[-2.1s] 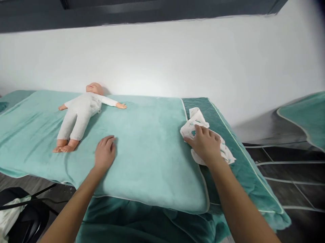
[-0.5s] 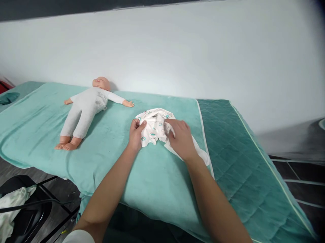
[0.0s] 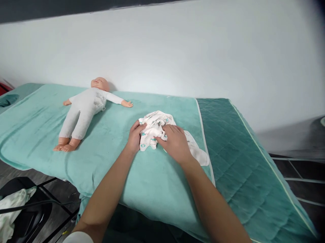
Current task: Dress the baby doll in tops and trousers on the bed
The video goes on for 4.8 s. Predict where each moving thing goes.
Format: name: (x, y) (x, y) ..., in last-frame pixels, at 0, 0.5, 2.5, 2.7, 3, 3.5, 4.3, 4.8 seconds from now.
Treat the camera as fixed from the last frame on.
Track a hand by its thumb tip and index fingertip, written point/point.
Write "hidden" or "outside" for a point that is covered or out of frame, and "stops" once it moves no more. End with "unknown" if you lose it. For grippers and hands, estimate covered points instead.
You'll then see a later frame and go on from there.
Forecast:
white printed baby top: (193, 148) (183, 147) (169, 132) (170, 133) (172, 134) (170, 134) (160, 132) (158, 136)
white printed baby trousers: (154, 128) (160, 130) (265, 123) (255, 135) (221, 137) (221, 140) (261, 158) (261, 158)
left hand: (148, 124)/(147, 123) (138, 120)/(133, 129) (161, 131)/(162, 133) (162, 131)/(162, 132) (161, 130)/(160, 131) (161, 130)/(160, 131) (150, 120)/(153, 119) (149, 108)/(153, 108)
right hand: (156, 135)/(160, 132) (194, 124)/(195, 127) (278, 114)/outside (242, 125)/(255, 121) (204, 137)/(215, 124) (224, 144)/(217, 131) (170, 131)/(171, 123) (175, 115)/(168, 114)

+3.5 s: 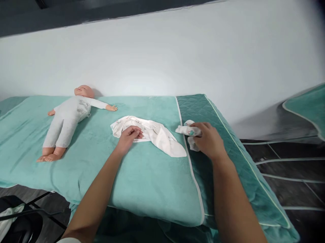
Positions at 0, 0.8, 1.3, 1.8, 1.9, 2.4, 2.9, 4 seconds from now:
white printed baby top: (150, 133) (141, 132) (127, 135) (127, 140) (123, 141) (129, 142) (129, 133) (146, 141)
white printed baby trousers: (190, 133) (202, 144) stops
left hand: (140, 130)/(141, 131) (131, 122)/(134, 121) (113, 111)/(117, 110) (88, 120)/(92, 119) (86, 121)/(90, 120) (88, 118)/(90, 114) (84, 117)/(89, 113) (93, 119)/(100, 120)
right hand: (199, 136)/(193, 125) (149, 130)/(150, 122) (139, 115)/(136, 115) (152, 129)/(168, 135) (147, 133)/(168, 141) (175, 115)/(171, 113) (184, 118)/(184, 116) (205, 112)/(193, 103)

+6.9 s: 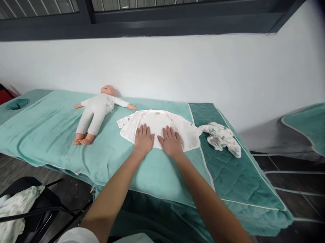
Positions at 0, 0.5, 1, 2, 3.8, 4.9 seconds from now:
baby doll with white cloth body: (98, 107) (98, 107) (98, 107) (98, 107) (107, 106) (162, 120)
white printed baby top: (158, 128) (158, 130) (158, 129) (161, 130) (182, 149) (182, 149)
left hand: (153, 134)/(149, 127) (122, 129)/(121, 122) (118, 119)/(120, 116) (121, 118)/(123, 115) (98, 102)/(103, 106) (152, 116)/(151, 121)
right hand: (159, 137)/(164, 128) (162, 158)/(165, 146) (148, 143)/(149, 134) (139, 132)/(142, 124) (109, 90)/(115, 91) (166, 101)/(171, 93)

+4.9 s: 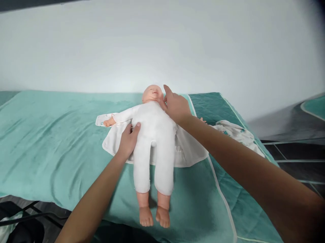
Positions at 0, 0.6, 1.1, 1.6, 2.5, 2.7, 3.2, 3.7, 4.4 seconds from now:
baby doll with white cloth body: (154, 126) (154, 129) (156, 131) (160, 135) (161, 135) (162, 134) (161, 128) (157, 127) (146, 126)
white printed baby top: (184, 148) (133, 150) (133, 142) (134, 142) (136, 141) (136, 141) (134, 137) (129, 138) (189, 142)
left hand: (139, 122)/(139, 128) (132, 126)/(137, 127) (121, 120)/(120, 126) unknown
right hand: (158, 99)/(164, 86) (123, 120)/(124, 116) (122, 119)/(122, 113) (124, 121)/(129, 117) (127, 116)/(130, 113) (128, 115)/(131, 110) (181, 118)/(182, 121) (175, 119)/(177, 110) (159, 124)/(163, 112)

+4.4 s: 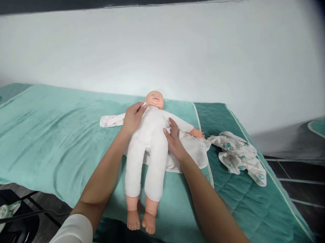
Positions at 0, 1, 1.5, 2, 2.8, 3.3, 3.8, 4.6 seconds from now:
baby doll with white cloth body: (151, 130) (154, 130) (153, 131) (157, 138) (151, 126) (151, 125) (150, 124) (153, 138)
white printed baby top: (190, 150) (139, 142) (140, 146) (179, 160) (180, 150) (186, 143) (200, 143) (166, 132)
left hand: (147, 106)/(147, 112) (147, 122)/(150, 117) (149, 122)/(146, 128) (164, 117)/(162, 119) (182, 121)/(188, 117) (176, 121)/(181, 118) (178, 123)/(176, 118) (156, 107)/(161, 109)
right hand: (164, 129)/(169, 118) (165, 128)/(169, 119) (165, 129)/(168, 119) (168, 131)/(168, 121) (211, 135)/(207, 131) (208, 125)/(201, 130) (230, 121)/(211, 126) (177, 152)/(167, 135)

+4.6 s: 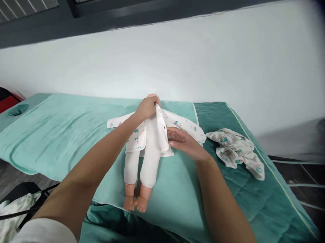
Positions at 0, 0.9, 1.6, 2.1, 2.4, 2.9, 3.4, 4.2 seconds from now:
baby doll with white cloth body: (149, 132) (145, 131) (149, 132) (149, 132) (149, 132) (149, 131) (151, 126) (150, 124)
white printed baby top: (161, 128) (146, 131) (150, 131) (150, 131) (150, 131) (151, 131) (153, 126) (154, 124)
left hand: (153, 108)/(158, 108) (129, 135)/(131, 135) (131, 155)/(133, 145) (124, 152)/(126, 151) (125, 153)/(125, 151) (132, 128)/(138, 129) (139, 116)/(144, 117) (112, 112)/(113, 111)
right hand: (169, 144)/(162, 130) (150, 150)/(148, 135) (166, 156)/(168, 155) (172, 158)/(177, 164) (172, 156)/(175, 157) (180, 133)/(172, 132) unknown

